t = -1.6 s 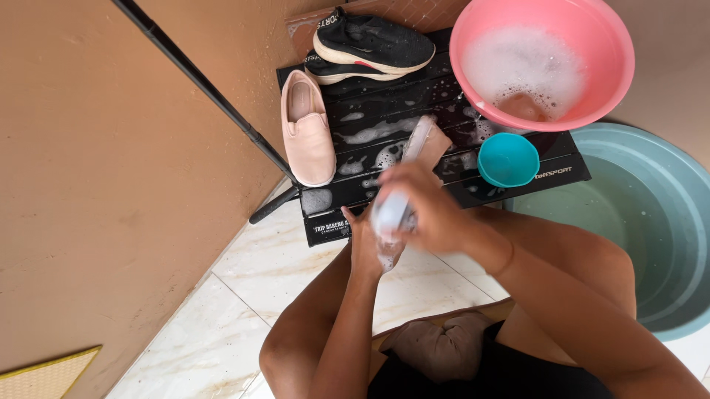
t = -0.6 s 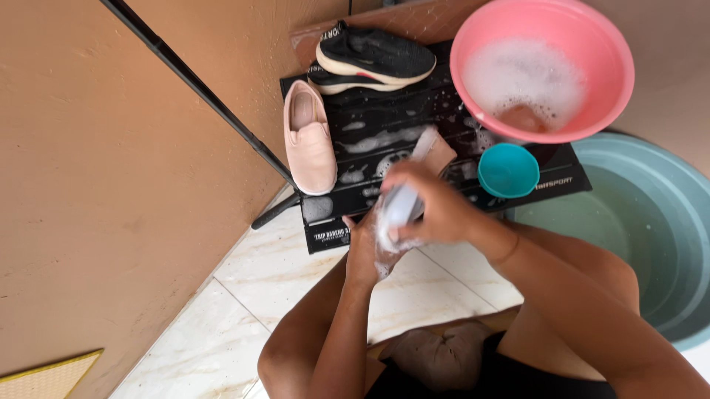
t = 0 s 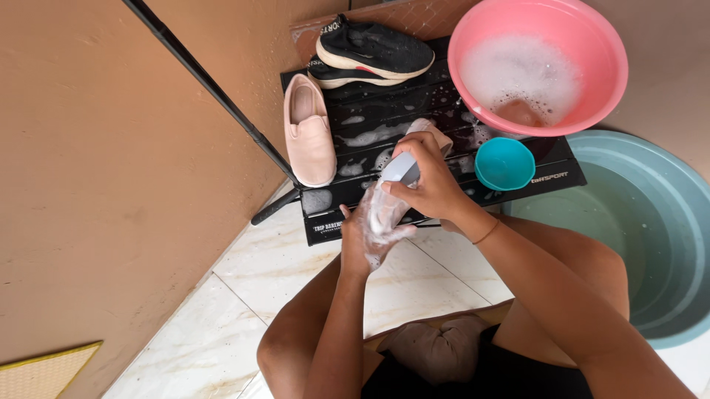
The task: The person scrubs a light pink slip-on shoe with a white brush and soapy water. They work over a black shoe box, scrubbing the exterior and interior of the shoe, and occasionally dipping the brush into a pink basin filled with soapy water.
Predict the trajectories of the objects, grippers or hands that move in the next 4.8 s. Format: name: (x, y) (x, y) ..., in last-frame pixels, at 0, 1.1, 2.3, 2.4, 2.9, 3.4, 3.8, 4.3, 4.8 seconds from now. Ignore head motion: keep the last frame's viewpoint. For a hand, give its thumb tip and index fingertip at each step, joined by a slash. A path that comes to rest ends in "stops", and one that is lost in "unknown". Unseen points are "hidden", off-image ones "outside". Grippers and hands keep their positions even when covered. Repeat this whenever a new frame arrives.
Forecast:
light pink slip-on shoe: (404, 183) (409, 176) (414, 172) (409, 179) (410, 174) (412, 171) (410, 179) (413, 171) (412, 171)
white scrub brush: (401, 170) (392, 196) (389, 222) (400, 175) (389, 205) (384, 222) (397, 183) (389, 217) (384, 216)
left hand: (420, 232)/(380, 180) (406, 220)/(380, 190) (405, 221)/(382, 192) (417, 220)/(384, 183) (413, 219)/(382, 189) (406, 219)/(382, 192) (414, 222)/(383, 187) (404, 216)/(378, 188) (402, 217)/(379, 193)
right hand: (385, 183)/(395, 157) (387, 211)/(382, 187) (384, 244)/(378, 225) (393, 188)/(392, 169) (380, 220)/(380, 203) (378, 240)/(377, 222) (388, 197)/(387, 176) (380, 237)/(377, 215) (374, 234)/(372, 216)

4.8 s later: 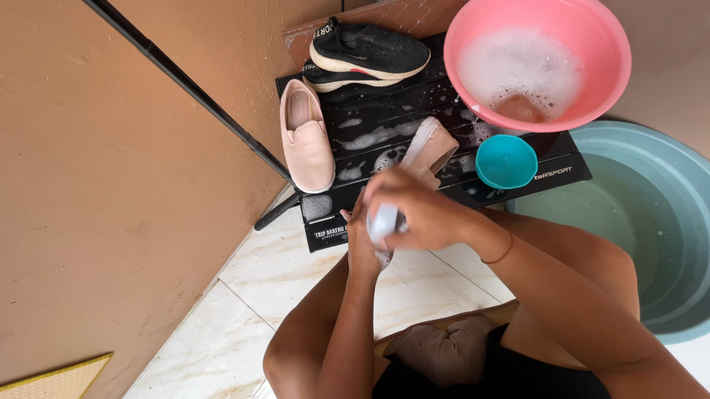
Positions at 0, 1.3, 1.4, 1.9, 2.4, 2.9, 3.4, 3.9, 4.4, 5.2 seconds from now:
light pink slip-on shoe: (412, 173) (405, 187) (413, 174) (407, 186) (412, 178) (415, 189) (422, 188) (425, 192) (423, 192) (417, 197)
white scrub brush: (384, 222) (404, 165) (390, 215) (404, 162) (391, 186) (437, 142) (517, 100) (513, 69) (420, 185) (431, 166)
left hand: (404, 220)/(380, 196) (418, 222)/(383, 191) (407, 221)/(380, 198) (417, 220)/(380, 193) (404, 218)/(375, 193) (407, 215)/(386, 193) (394, 231)/(385, 197) (403, 245)/(391, 203) (425, 224)/(402, 198) (424, 236)/(395, 213)
right hand: (375, 241)/(372, 222) (393, 178)/(400, 158) (383, 236)/(378, 215) (392, 177)/(393, 156) (382, 200)/(379, 177) (420, 151)/(432, 128) (502, 111)/(525, 91) (495, 78)/(518, 58) (410, 200)/(418, 177) (414, 179)/(424, 164)

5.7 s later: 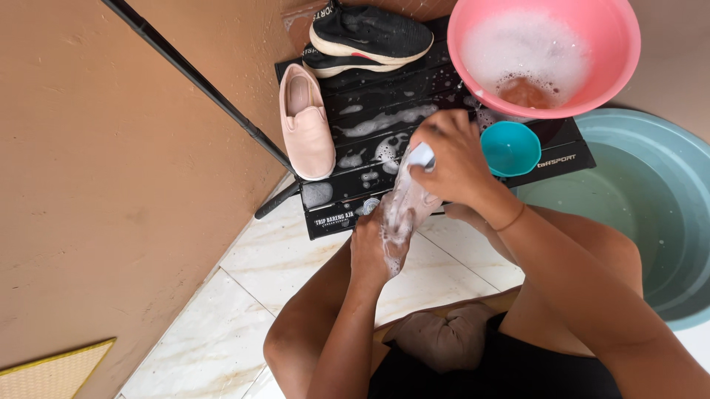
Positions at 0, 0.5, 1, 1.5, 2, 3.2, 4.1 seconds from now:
white scrub brush: (422, 156) (408, 167) (404, 200) (402, 200) (407, 183) (418, 167) (403, 193)
left hand: (417, 211)/(398, 203) (422, 219)/(398, 210) (415, 227)/(391, 211) (419, 226)/(388, 204) (422, 221)/(392, 199) stops
right hand: (417, 170)/(417, 150) (401, 181)/(397, 164) (398, 220)/(391, 198) (395, 219)/(392, 197) (400, 201)/(399, 178) (408, 186)/(410, 162) (402, 202)/(395, 193)

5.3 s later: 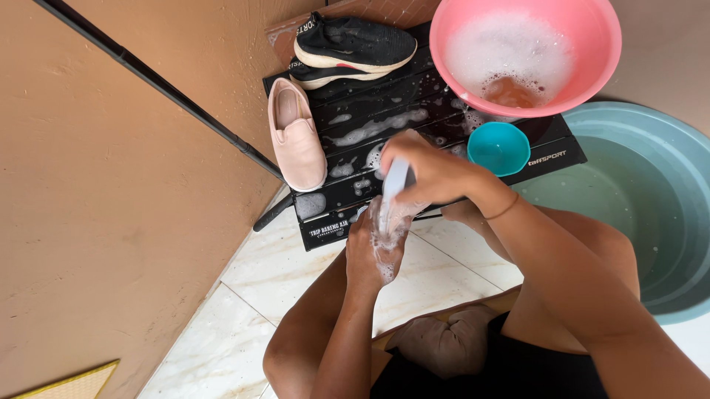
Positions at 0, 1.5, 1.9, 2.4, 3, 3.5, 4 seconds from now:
white scrub brush: (397, 178) (397, 170) (393, 184) (390, 203) (392, 203) (397, 184) (405, 154)
right hand: (399, 196)/(386, 174) (393, 187)/(389, 166) (387, 203)/(374, 185) (385, 223)/(373, 204) (392, 227)/(381, 207) (396, 202)/(382, 182) (400, 166)/(400, 153)

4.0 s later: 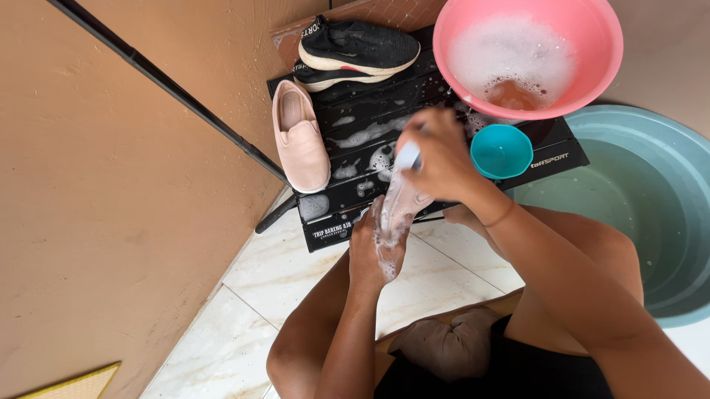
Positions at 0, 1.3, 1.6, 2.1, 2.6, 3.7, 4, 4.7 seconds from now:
white scrub brush: (408, 156) (405, 154) (408, 152) (397, 177) (396, 201) (399, 199) (402, 189) (417, 151)
right hand: (403, 168)/(403, 155) (403, 165)/(401, 150) (404, 164)/(404, 145) (393, 192)/(382, 176) (393, 225)/(387, 205) (397, 220)/(383, 201) (404, 205)/(391, 191) (408, 164)/(412, 146)

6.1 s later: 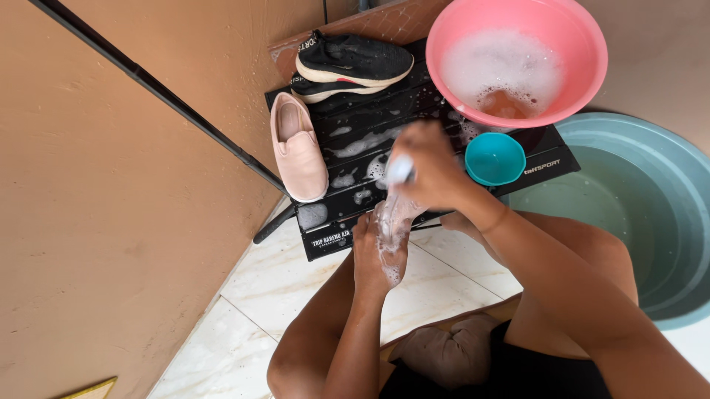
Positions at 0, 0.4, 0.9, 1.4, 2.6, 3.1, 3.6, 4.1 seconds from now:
white scrub brush: (399, 171) (393, 203) (390, 214) (414, 144) (413, 182) (406, 183) (407, 180) (411, 164)
right hand: (389, 186)/(393, 168) (395, 217)/(385, 198) (388, 237)/(383, 215) (404, 158)/(413, 136) (405, 201)/(401, 180) (398, 202)/(398, 181) (401, 197)/(396, 179) (401, 178)/(399, 161)

